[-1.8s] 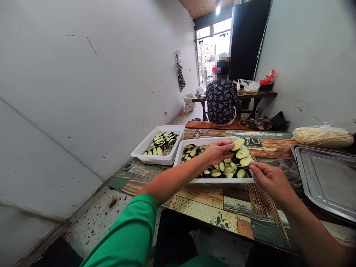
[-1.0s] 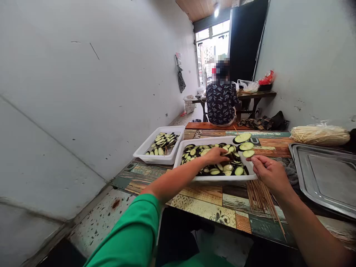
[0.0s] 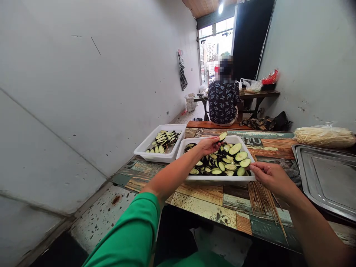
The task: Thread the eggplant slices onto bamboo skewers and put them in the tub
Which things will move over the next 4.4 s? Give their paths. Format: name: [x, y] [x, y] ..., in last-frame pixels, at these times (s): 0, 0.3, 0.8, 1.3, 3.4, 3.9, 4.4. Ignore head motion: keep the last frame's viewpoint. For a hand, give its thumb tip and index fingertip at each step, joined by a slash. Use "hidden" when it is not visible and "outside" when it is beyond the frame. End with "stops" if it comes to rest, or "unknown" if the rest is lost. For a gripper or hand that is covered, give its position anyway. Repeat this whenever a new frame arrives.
bamboo skewer with eggplant slices: [240, 156] [240, 156] [241, 156] [240, 157] [164, 138] stops
eggplant slice: [222, 136] [222, 137] [225, 138] [228, 142] hidden hidden hidden
left hand: [220, 139]/[222, 138] [221, 139]/[222, 137] [223, 140]/[224, 139] [227, 143]/[226, 142] [228, 169]/[225, 167] stops

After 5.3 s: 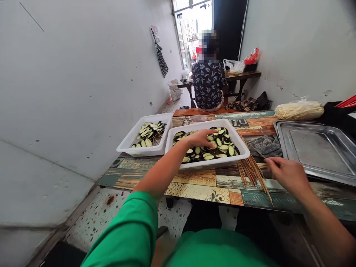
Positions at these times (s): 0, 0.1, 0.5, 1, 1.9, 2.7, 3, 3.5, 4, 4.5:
bamboo skewer with eggplant slices: [258, 152] [259, 154] [266, 162] [225, 133] hidden hidden hidden hidden [220, 136] [216, 133]
eggplant slice: hidden hidden hidden hidden hidden hidden hidden hidden [208, 132] [205, 124]
left hand: [215, 147]/[218, 134] [213, 151]/[220, 140] [217, 143]/[219, 139] [206, 117]/[212, 118] [208, 150]/[207, 144] [203, 152]/[209, 145] [204, 138]/[210, 133] [208, 159]/[205, 154] [213, 134]/[214, 135] [202, 125]/[203, 124]

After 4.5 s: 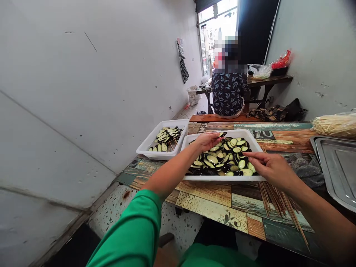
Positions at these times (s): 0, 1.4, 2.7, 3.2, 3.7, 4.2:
bamboo skewer with eggplant slices: [235, 147] [236, 147] [236, 150] [235, 150] [238, 149] [244, 144]
eggplant slice: [222, 135] [228, 134] [239, 150] [238, 151] [241, 150] [247, 144]
eggplant slice: hidden hidden [222, 138] [220, 133] [227, 133] [242, 138]
left hand: [219, 135]/[220, 134] [224, 136]/[224, 134] [224, 140]/[223, 137] [218, 133]/[219, 132] [224, 134]/[226, 133] [231, 137]/[230, 142]

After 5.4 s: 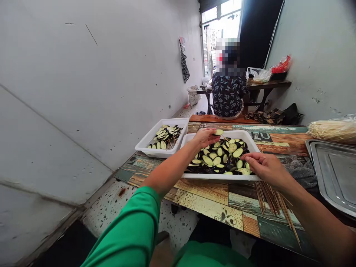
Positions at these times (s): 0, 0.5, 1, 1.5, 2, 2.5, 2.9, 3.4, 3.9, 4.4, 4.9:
eggplant slice: [219, 132] [221, 131] [221, 131] [222, 131] [224, 133] [227, 131] [227, 133] [221, 131] stops
left hand: [217, 133]/[216, 130] [220, 132]/[219, 131] [218, 131]/[219, 131] [220, 131]/[220, 131] [223, 133]/[222, 133] [224, 133]/[224, 132] [225, 132]/[224, 131] [220, 129]/[220, 130] stops

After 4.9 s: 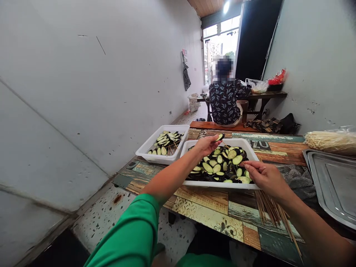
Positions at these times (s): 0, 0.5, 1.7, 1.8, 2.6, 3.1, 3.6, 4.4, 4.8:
bamboo skewer with eggplant slices: [235, 157] [236, 158] [237, 157] [238, 158] [234, 150] [237, 152] [234, 154] stops
eggplant slice: [232, 154] [233, 154] [234, 153] [234, 153] [233, 147] [238, 150] [233, 153] stops
eggplant slice: [220, 138] [223, 138] [228, 139] [230, 141] [226, 137] [229, 135] [224, 141] [228, 145] [231, 147]
eggplant slice: hidden hidden hidden hidden hidden hidden hidden [219, 155] [222, 145]
left hand: [218, 136]/[218, 137] [221, 137]/[220, 138] [226, 141]/[225, 141] [230, 142]/[227, 143] [236, 143]/[234, 145] [241, 148]/[241, 152] [228, 138]/[229, 141] [220, 163]/[219, 161] [222, 144]/[219, 143]

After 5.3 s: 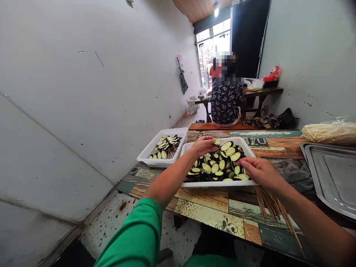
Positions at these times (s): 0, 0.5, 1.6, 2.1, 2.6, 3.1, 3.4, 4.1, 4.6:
bamboo skewer with eggplant slices: [230, 151] [230, 151] [229, 153] [229, 154] [229, 154] [230, 154] [230, 154] [230, 153] [239, 142]
eggplant slice: [235, 156] [235, 157] [234, 157] [235, 159] [235, 159] [235, 159] [236, 159] [236, 158] [244, 149]
eggplant slice: [230, 151] [230, 151] [229, 153] [229, 154] [229, 154] [230, 154] [230, 154] [230, 152] [240, 143]
eggplant slice: [226, 146] [226, 146] [225, 147] [225, 149] [225, 149] [225, 149] [226, 149] [226, 147] [237, 138]
eggplant slice: [217, 142] [213, 144] [212, 136] [215, 136] [212, 134] [214, 136] [216, 137] [223, 139] [232, 133]
left hand: [217, 141]/[212, 138] [221, 151]/[215, 141] [211, 136]/[210, 135] [211, 136]/[211, 135] [210, 135]/[209, 134] [212, 136]/[211, 135] [214, 137]/[213, 136] [222, 141]/[220, 140] [221, 152]/[222, 149]
right hand: [239, 162]/[237, 168] [239, 162]/[236, 167] [239, 162]/[236, 168] [238, 164]/[236, 170] [239, 165]/[237, 170] [239, 165]/[238, 171] [239, 165]/[238, 171] [239, 164]/[237, 170] [245, 155]/[241, 158]

